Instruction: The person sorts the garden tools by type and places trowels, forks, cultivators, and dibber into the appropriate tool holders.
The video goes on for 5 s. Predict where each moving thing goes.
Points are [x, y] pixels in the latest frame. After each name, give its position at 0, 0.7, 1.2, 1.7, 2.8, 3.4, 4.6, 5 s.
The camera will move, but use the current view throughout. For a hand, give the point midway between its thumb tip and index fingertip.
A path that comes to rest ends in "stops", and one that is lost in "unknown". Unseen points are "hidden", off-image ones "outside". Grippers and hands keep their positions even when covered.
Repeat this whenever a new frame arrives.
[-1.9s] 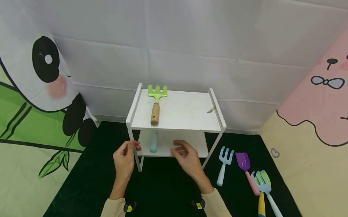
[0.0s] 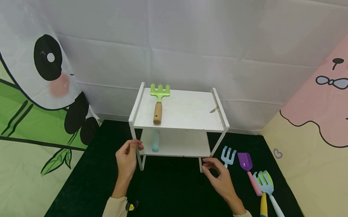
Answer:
light blue hand rake: [226, 165] [226, 165] [226, 165] [226, 165] [226, 167] [226, 169] [228, 172] [229, 172]
right hand: [198, 164] [207, 167] [211, 167] [216, 170] [219, 174] [219, 175] [221, 181] [221, 182]

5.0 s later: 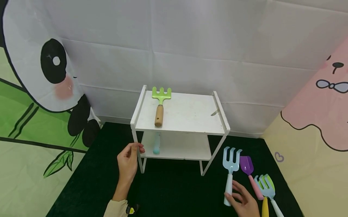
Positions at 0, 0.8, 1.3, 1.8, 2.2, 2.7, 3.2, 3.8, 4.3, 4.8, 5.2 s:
light blue hand rake: [230, 175] [232, 176] [230, 176] [224, 173] [216, 169] [209, 161] [203, 151] [196, 141] [193, 133] [190, 123] [190, 118]
right hand: [222, 185] [225, 187] [223, 186] [217, 185] [212, 183] [207, 176] [203, 167] [196, 157] [193, 147] [189, 136] [189, 128]

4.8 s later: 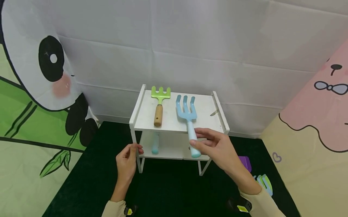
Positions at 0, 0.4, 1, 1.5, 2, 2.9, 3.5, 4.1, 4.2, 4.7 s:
light blue hand rake: [190, 124] [190, 118] [188, 112] [187, 110] [184, 107] stops
right hand: [189, 136] [188, 128] [186, 119] [183, 116] [179, 114] [183, 118] [189, 128] [193, 139] [194, 141] [197, 148]

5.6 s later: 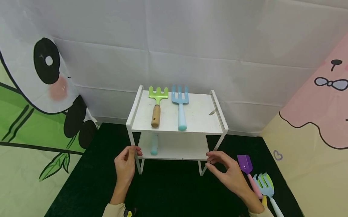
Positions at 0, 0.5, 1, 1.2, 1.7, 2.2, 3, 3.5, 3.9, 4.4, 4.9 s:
right hand: [203, 159] [207, 162] [212, 165] [213, 166] [217, 167] [223, 169] [236, 175] [245, 178] [248, 181] [246, 183] [244, 186]

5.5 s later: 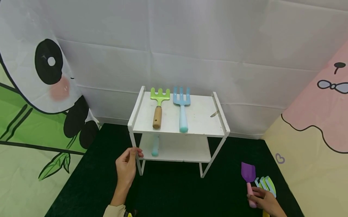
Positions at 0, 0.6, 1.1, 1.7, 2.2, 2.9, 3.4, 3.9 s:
purple shovel with pink handle: [249, 184] [248, 185] [245, 183] [243, 181] [240, 182] [234, 183] [224, 183] [214, 180]
right hand: [243, 191] [243, 192] [240, 191] [237, 191] [235, 193] [229, 193] [221, 193] [210, 192]

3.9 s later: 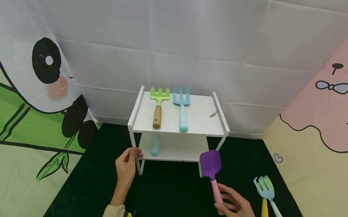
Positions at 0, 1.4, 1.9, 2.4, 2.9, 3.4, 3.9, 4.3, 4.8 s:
purple shovel with pink handle: [214, 180] [195, 161] [190, 154] [188, 149] [184, 144] [180, 141] [178, 139] stops
right hand: [210, 192] [192, 172] [187, 164] [183, 158] [179, 152] [175, 148] [172, 144] [171, 142] [170, 142]

